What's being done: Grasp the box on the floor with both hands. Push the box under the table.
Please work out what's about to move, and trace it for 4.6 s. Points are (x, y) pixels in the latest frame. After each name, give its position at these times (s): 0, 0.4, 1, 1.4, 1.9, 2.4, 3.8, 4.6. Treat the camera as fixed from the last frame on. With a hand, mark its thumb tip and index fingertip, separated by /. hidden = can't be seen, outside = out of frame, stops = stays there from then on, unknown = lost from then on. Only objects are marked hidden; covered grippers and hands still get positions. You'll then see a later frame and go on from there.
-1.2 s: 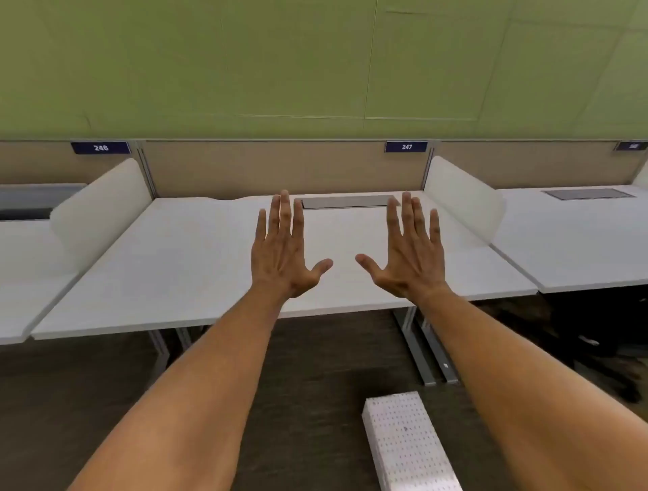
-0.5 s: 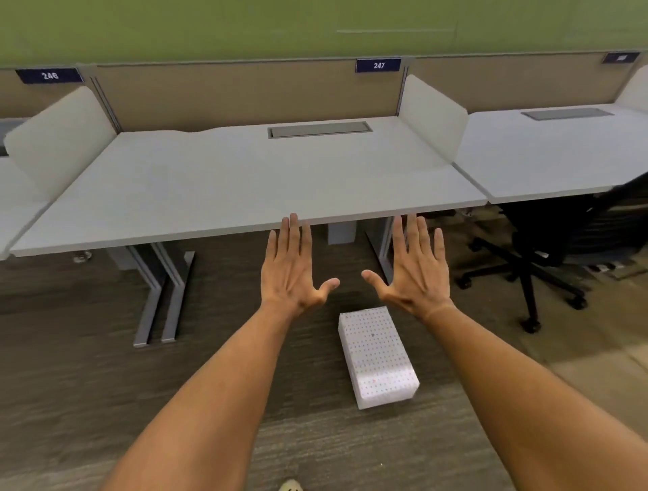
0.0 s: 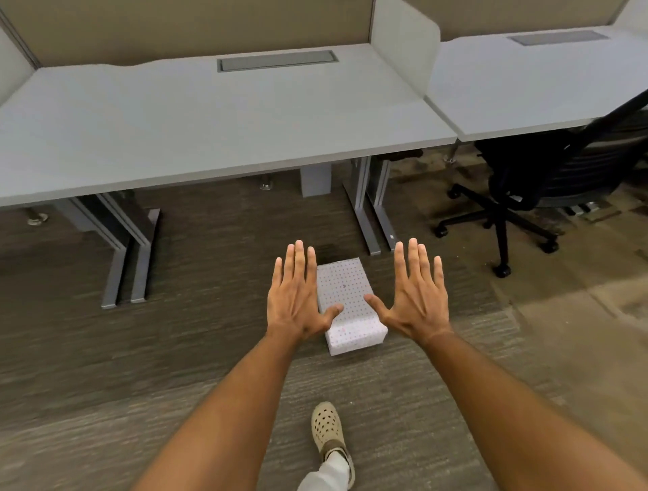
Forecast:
white box with pink hearts: (348, 303) (348, 303) (348, 303) (348, 299) (347, 301) (342, 292) (320, 245) (322, 234)
left hand: (344, 301)/(307, 245) (357, 301)/(328, 265) (346, 320)/(329, 304) (334, 323)/(329, 319) (330, 320)/(326, 317) (321, 307)/(319, 302) (298, 259)/(300, 255) (301, 246)/(305, 242)
right hand: (365, 292)/(403, 243) (374, 286)/(399, 252) (363, 306)/(376, 285) (372, 311)/(377, 307) (374, 311)/(375, 308) (369, 299)/(368, 297) (340, 249)/(342, 247) (341, 237)/(344, 236)

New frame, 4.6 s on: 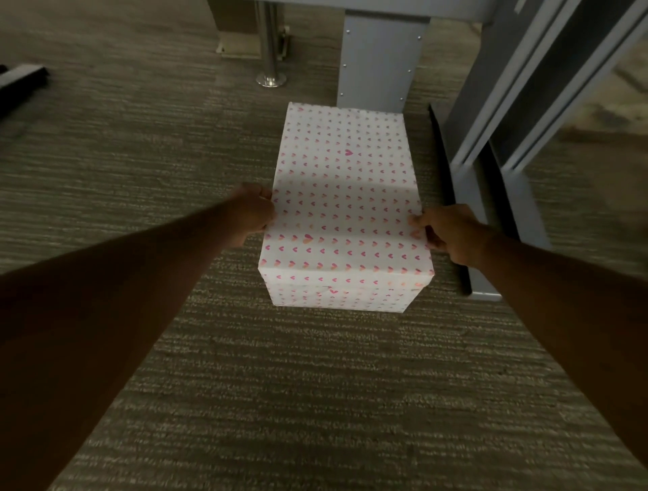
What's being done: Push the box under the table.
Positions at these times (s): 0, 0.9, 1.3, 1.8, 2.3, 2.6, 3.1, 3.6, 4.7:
white box with pink hearts: (346, 194) (350, 198) (350, 198) (350, 198) (350, 198) (349, 197) (349, 198) (365, 195) (424, 186)
left hand: (268, 213)/(281, 204) (305, 206)/(282, 138) (333, 195)/(299, 111) (338, 195)/(301, 110) (322, 206)/(293, 138) (292, 211)/(276, 188) (275, 207)/(277, 202) (290, 203)/(293, 197) (353, 195)/(356, 190)
right hand: (405, 221)/(415, 218) (392, 204)/(428, 165) (375, 197)/(424, 130) (369, 198)/(419, 130) (383, 200)/(431, 143) (398, 211)/(411, 193) (414, 211)/(424, 211) (428, 208)/(433, 208) (485, 197)/(485, 198)

